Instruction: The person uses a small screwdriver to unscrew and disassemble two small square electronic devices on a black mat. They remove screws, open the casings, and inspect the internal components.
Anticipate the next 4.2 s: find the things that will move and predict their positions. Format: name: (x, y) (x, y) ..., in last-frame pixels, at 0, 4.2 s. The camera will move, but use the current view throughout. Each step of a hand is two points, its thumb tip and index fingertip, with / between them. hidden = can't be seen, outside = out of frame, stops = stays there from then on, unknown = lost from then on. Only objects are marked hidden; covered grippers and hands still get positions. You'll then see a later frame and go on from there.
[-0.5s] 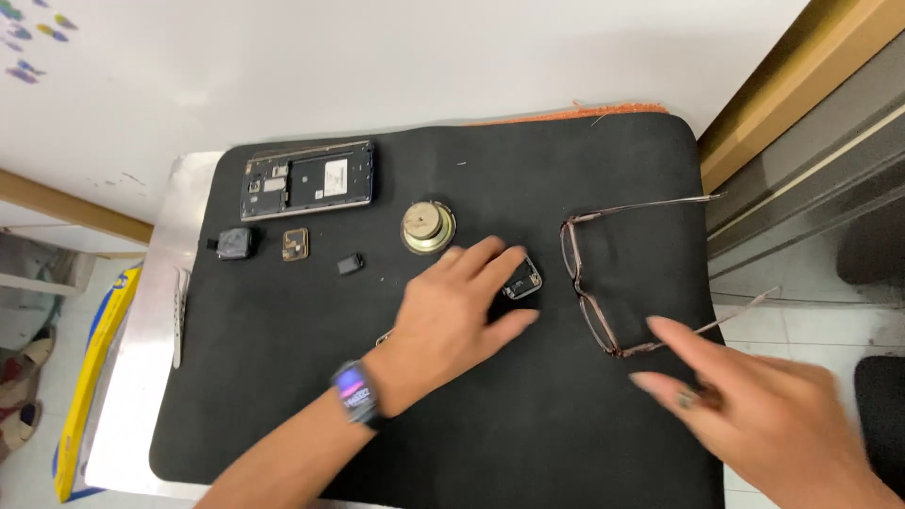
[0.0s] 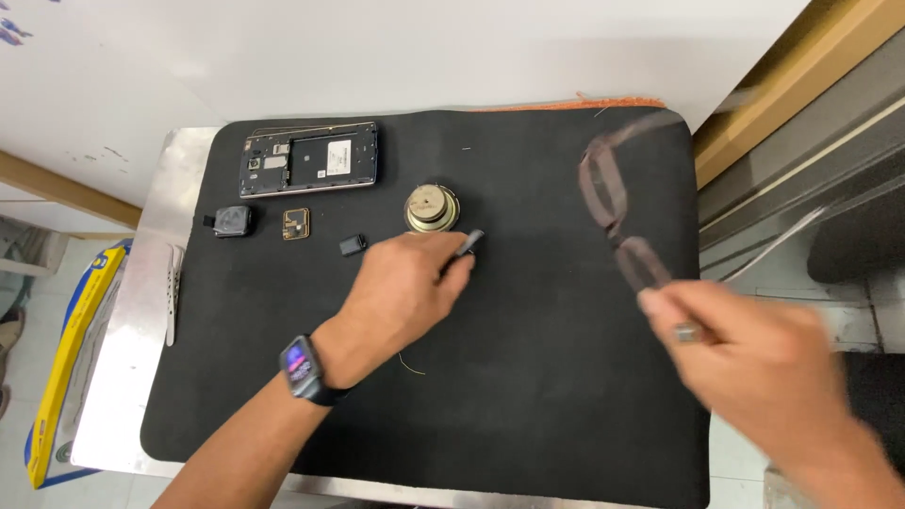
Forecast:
pinkish-brown eyeglasses: (619, 238) (517, 196)
open black watch casing: (468, 245) (513, 299)
left hand: (464, 259)/(445, 274) (291, 287)/(284, 264)

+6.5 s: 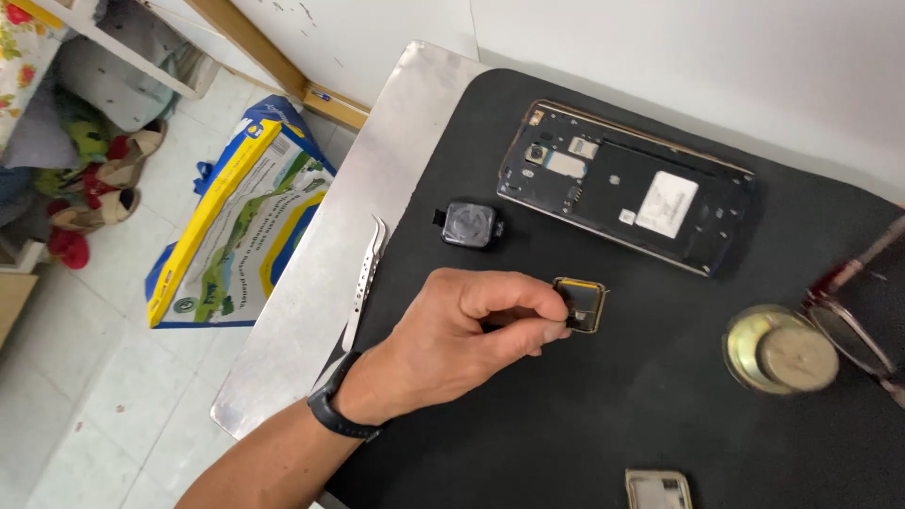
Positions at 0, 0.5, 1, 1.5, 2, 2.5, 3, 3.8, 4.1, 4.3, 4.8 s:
small gold screwdriver: hidden (829, 485) (796, 488) (815, 487) (813, 494) (864, 478) (841, 440) (833, 436) (801, 419) (817, 412) (826, 415)
square gold-edged watch screen: (578, 305) (722, 420) (707, 403) (721, 408) (719, 407) (669, 369) (676, 362) (677, 364) (676, 372) (674, 363) (671, 357)
left hand: (558, 331)/(561, 327) (668, 448)/(701, 407) (651, 422)/(686, 397) (645, 420)/(673, 429) (648, 411)/(670, 416) (645, 381)/(679, 329) (635, 384)/(687, 326) (635, 385)/(688, 325) (641, 387)/(693, 329) (643, 383)/(686, 322) (631, 348)/(678, 315)

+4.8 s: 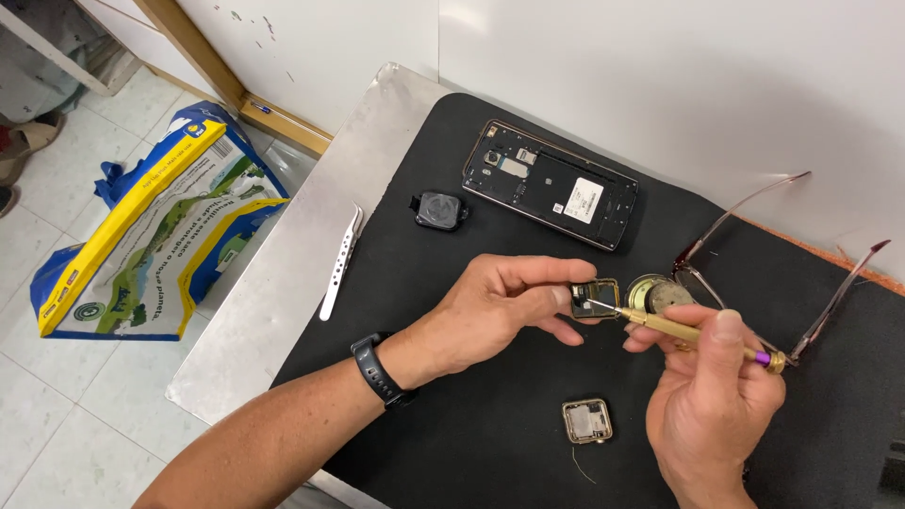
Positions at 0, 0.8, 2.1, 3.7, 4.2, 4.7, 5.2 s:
small gold screwdriver: (686, 332) (706, 338) (708, 343) hidden hidden hidden outside
square gold-edged watch screen: (594, 298) (581, 291) (576, 288) (539, 297) stops
round brass-colored speaker: (659, 297) (659, 297) (659, 297) (659, 297) (659, 297) (659, 297) (620, 273)
black smartwatch body: (440, 211) (440, 211) (440, 211) hidden (433, 210) (407, 223) (407, 223)
left hand: (568, 293)/(597, 270) (567, 295)/(583, 263) (569, 301)/(583, 272) (457, 216)/(473, 190) (430, 232)/(442, 190) (621, 325)/(635, 284) (674, 316)/(643, 299)
right hand: (729, 315)/(666, 319) (763, 319)/(685, 325) (756, 328)/(687, 326) unknown

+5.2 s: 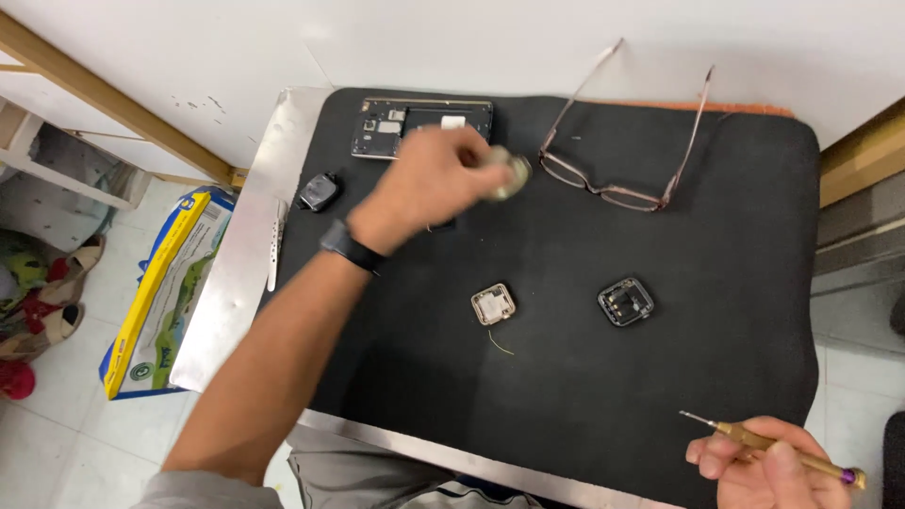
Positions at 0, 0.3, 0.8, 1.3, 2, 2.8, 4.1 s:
small gold screwdriver: (771, 445) (752, 463) (738, 447) (723, 430) (589, 303) (602, 219) (607, 240)
open gold watch casing: (493, 304) (493, 304) (493, 304) (497, 304) (530, 320) (539, 242) (544, 234)
round brass-colored speaker: (502, 173) (581, 215) (591, 218) stops
left hand: (509, 174)/(492, 174) (565, 224)/(562, 204) (406, 242)/(386, 267) (494, 323)/(469, 304) (501, 335)/(481, 296) (506, 268)/(506, 201) (496, 237)/(518, 207)
right hand: (781, 452)/(754, 431) (776, 460)/(722, 450) unknown

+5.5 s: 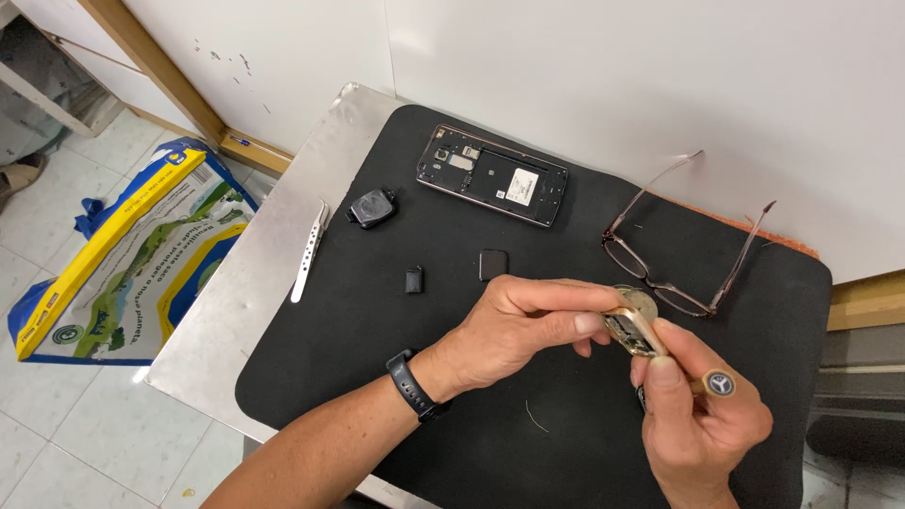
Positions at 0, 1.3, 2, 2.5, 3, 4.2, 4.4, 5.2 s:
small gold screwdriver: (707, 385) (705, 352) (708, 344) (706, 345) (699, 352) (698, 328) (695, 325) (705, 331)
open gold watch casing: (632, 334) (631, 316) (629, 314) (627, 310) (626, 312) (617, 301) (616, 305) (620, 335)
left hand: (593, 324)/(619, 302) (598, 323)/(612, 295) (596, 320)/(611, 291) (596, 312)/(608, 292) (594, 310)/(609, 289) (595, 312)/(606, 276) (600, 322)/(611, 272) (623, 353)/(628, 315)
right hand: (661, 360)/(665, 326) (666, 325)/(651, 298) (666, 323)/(649, 296) (662, 327)/(644, 297) (653, 329)/(649, 297) (657, 307)/(628, 291) (654, 305)/(622, 297) (651, 311)/(622, 309)

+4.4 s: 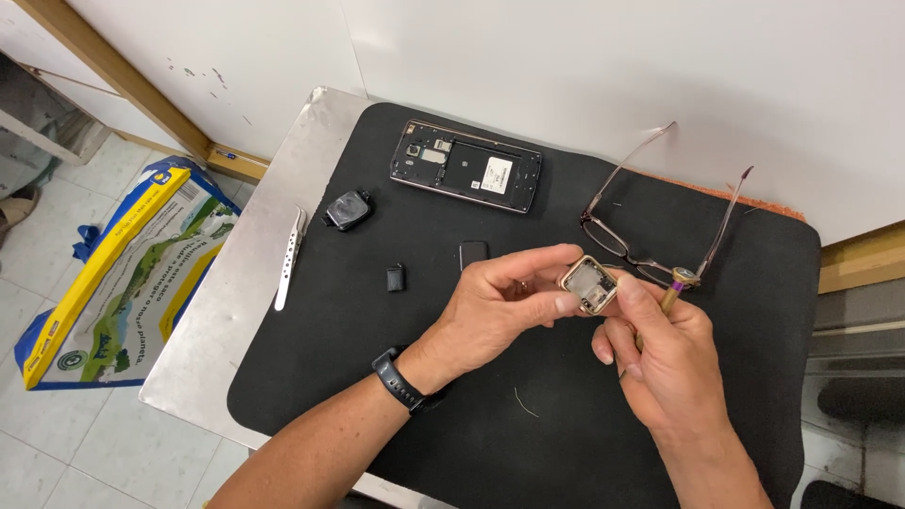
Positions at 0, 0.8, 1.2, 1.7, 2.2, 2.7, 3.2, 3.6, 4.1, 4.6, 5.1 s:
small gold screwdriver: (669, 298) (677, 304) (793, 350) (750, 355) (707, 360) (666, 365) (704, 377) (650, 366) (643, 359) (651, 358) (676, 356)
open gold watch casing: (588, 286) (592, 315) (578, 280) (415, 164) (451, 202) (604, 328) (638, 330) (612, 322) (605, 317) (612, 313) (623, 328)
left hand: (570, 304)/(579, 253) (593, 333)/(595, 295) (557, 286)/(569, 276) (422, 175)/(418, 200) (463, 209)/(460, 215) (584, 332)/(597, 317) (592, 341)/(618, 332) (588, 332)/(603, 298) (586, 322)/(611, 279) (592, 332)/(616, 273) (611, 362)/(631, 292)
right hand: (627, 282)/(597, 277) (623, 288)/(596, 289) (684, 350)/(681, 355) unknown

